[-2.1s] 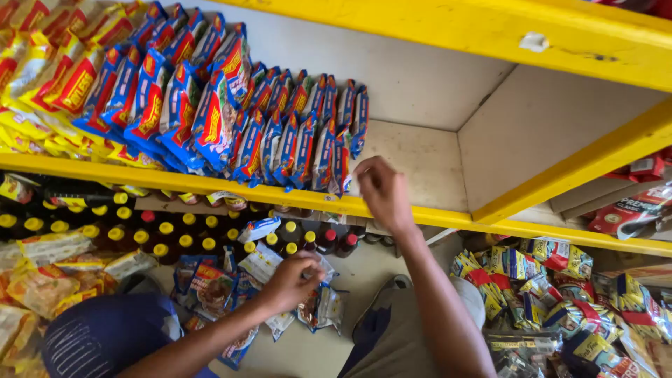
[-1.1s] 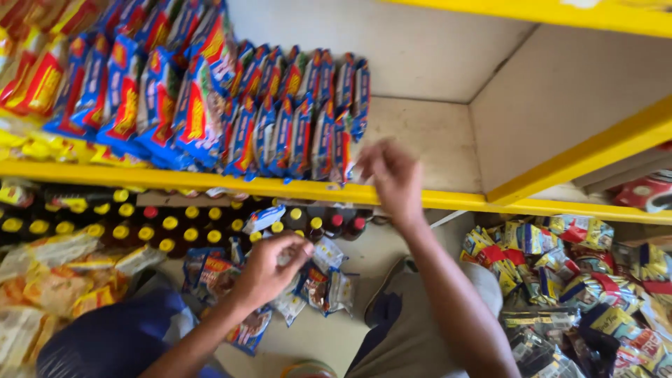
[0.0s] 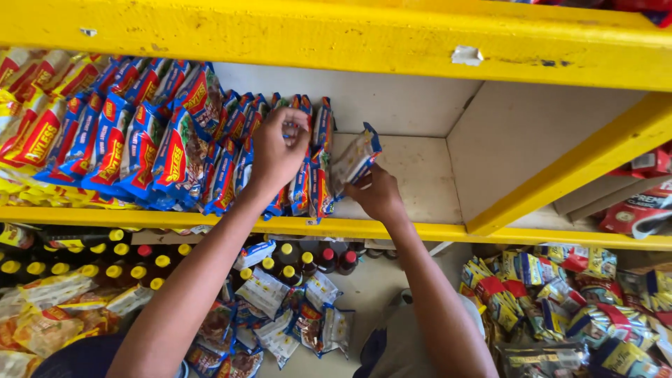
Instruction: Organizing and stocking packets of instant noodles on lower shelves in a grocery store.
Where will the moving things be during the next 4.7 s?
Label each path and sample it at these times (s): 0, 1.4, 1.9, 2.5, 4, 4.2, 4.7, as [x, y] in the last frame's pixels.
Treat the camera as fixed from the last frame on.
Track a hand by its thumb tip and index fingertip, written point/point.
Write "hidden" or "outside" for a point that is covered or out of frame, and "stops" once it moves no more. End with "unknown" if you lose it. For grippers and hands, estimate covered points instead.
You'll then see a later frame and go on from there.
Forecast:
blue instant noodle packet: [355, 160] [338, 132] [338, 133] [334, 136] hidden hidden hidden
left hand: [306, 133]/[306, 120] [214, 124]/[204, 113] [214, 137]/[206, 126] [205, 190]/[198, 183] [227, 296]/[223, 288] [222, 339]/[217, 333] [226, 376]/[222, 368]
right hand: [346, 187]/[356, 172] [336, 144]/[346, 132] [338, 149]/[347, 121] [333, 146]/[339, 127] [267, 302]/[278, 302] [279, 298]/[270, 290] [268, 358]/[257, 343]

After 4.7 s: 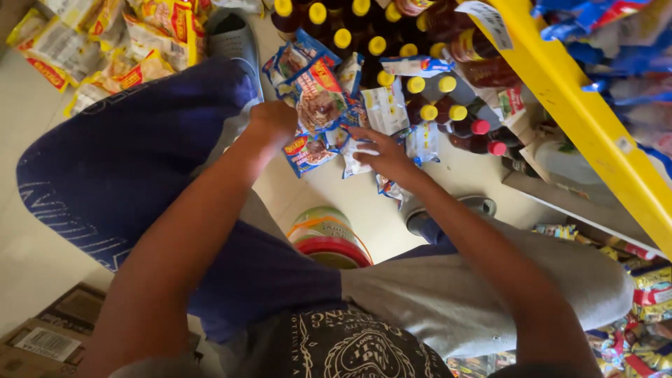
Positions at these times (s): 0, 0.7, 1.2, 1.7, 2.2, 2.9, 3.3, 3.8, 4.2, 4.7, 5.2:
blue instant noodle packet: hidden [344, 126] [418, 133] [453, 157] [499, 177] outside outside outside outside outside outside
left hand: [305, 139]/[303, 126] [310, 116]/[303, 68] [368, 120]/[358, 117] [396, 143]/[397, 143] [459, 187]/[494, 141] outside outside outside outside outside outside
right hand: [355, 159]/[350, 133] [357, 143]/[357, 127] [467, 156]/[502, 114] [545, 170]/[534, 166] [626, 201]/[615, 187] outside outside outside outside outside outside

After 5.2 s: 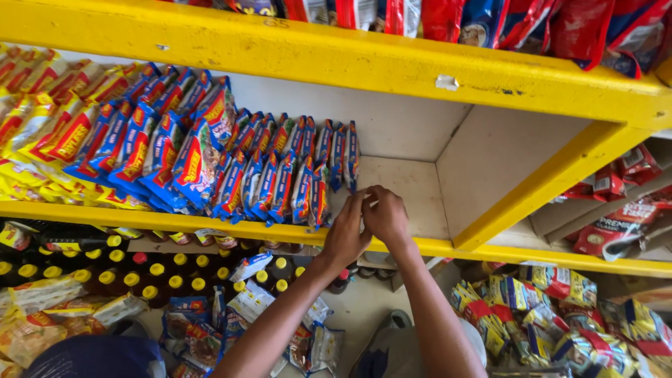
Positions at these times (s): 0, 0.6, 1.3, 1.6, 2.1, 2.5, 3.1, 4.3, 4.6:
blue instant noodle packet: [252, 302] [252, 302] [252, 302] [252, 302] [252, 302] [252, 302] [252, 302] [237, 330] [238, 335]
left hand: [367, 225]/[361, 186] [330, 282]/[336, 242] [277, 329]/[288, 283] [260, 349]/[268, 315] [237, 352]/[234, 336] [238, 369]/[236, 351] outside [232, 377]/[233, 376] [235, 367]/[234, 358]
right hand: [367, 198]/[365, 191] [341, 254]/[341, 232] [290, 293]/[290, 281] [273, 318]/[269, 297] [266, 336]/[260, 319] [253, 351]/[250, 335] [253, 364]/[248, 342] [246, 360]/[252, 321] [235, 362]/[261, 332]

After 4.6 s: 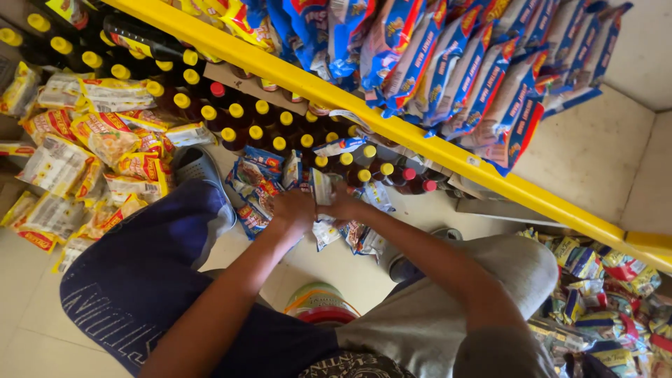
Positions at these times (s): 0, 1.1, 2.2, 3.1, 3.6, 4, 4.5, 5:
blue instant noodle packet: [322, 189] [412, 211] [482, 231] [510, 256] [523, 271] [657, 212] [603, 141] [581, 125]
left hand: [314, 217]/[312, 206] [404, 247]/[409, 192] [416, 222]/[437, 200] [477, 241]/[504, 176] [469, 245]/[477, 222] [607, 260]/[619, 195] [571, 211]/[584, 152] [552, 231]/[557, 161]
right hand: [313, 210]/[338, 187] [427, 215]/[446, 178] [523, 243]/[522, 230] [505, 307]/[545, 290] [526, 374]/[537, 335] [579, 247]/[594, 249] [561, 172]/[626, 118] [540, 156]/[593, 106]

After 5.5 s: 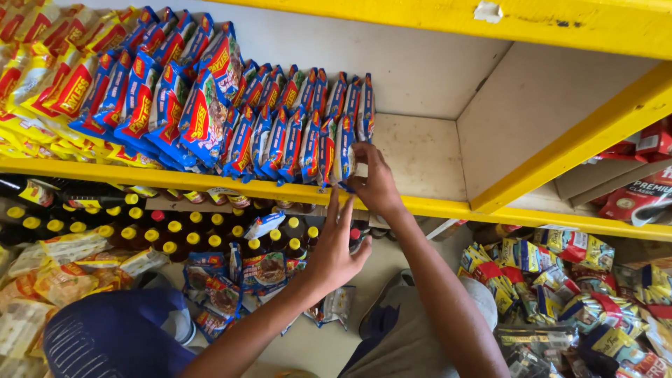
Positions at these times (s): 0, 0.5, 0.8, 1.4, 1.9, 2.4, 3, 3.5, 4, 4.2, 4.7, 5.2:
blue instant noodle packet: [345, 150] [345, 155] [347, 154] [344, 158] [344, 158] [344, 158] [349, 161] [366, 158] [363, 155] [355, 156] [349, 149] [347, 148]
left hand: [369, 239]/[347, 192] [323, 315]/[329, 281] [310, 318]/[314, 290] [306, 318]/[307, 290] [301, 311]/[301, 310] [294, 348]/[289, 334] outside/[319, 367] [345, 194]/[349, 182] [361, 195]/[354, 166] [359, 202]/[350, 167] [368, 206]/[338, 160] [363, 217]/[336, 178]
right hand: [352, 180]/[355, 148] [359, 196]/[353, 151] [350, 190]/[355, 154] [382, 184]/[373, 162] [384, 202]/[389, 214] [366, 191]/[368, 185] [333, 180]/[364, 149] [358, 202]/[387, 135] [372, 189]/[387, 142] [367, 189]/[367, 151] [354, 177]/[360, 137] [354, 177]/[349, 135]

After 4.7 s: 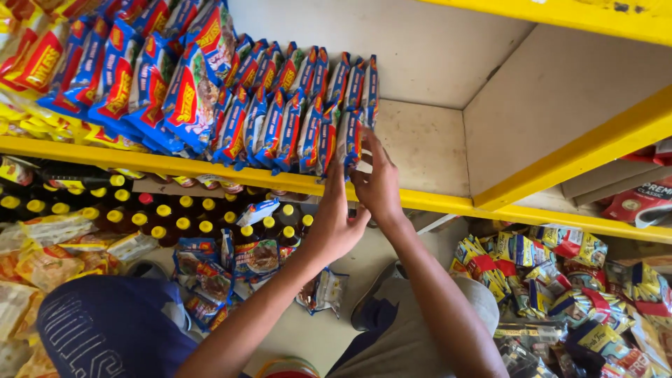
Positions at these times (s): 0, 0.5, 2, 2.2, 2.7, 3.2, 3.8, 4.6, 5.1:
blue instant noodle packet: [350, 142] [347, 140] hidden hidden hidden hidden hidden [348, 170] [348, 170]
blue instant noodle packet: [331, 290] [331, 290] [331, 290] [331, 290] [331, 299] [331, 296] [321, 285] [287, 260] [287, 248]
left hand: [368, 206]/[336, 154] [363, 216]/[334, 174] [321, 345]/[310, 350] [313, 322]/[312, 334] [310, 312]/[308, 327] [321, 330]/[315, 338] [311, 295]/[315, 286] [283, 274]/[287, 264] [256, 261]/[268, 243]
right hand: [353, 172]/[362, 129] [353, 172]/[350, 126] [344, 315]/[348, 312] [347, 330]/[353, 323] [342, 318]/[359, 297] [332, 328]/[338, 319] [347, 313]/[339, 299] [344, 252]/[356, 253] [396, 217]/[397, 220]

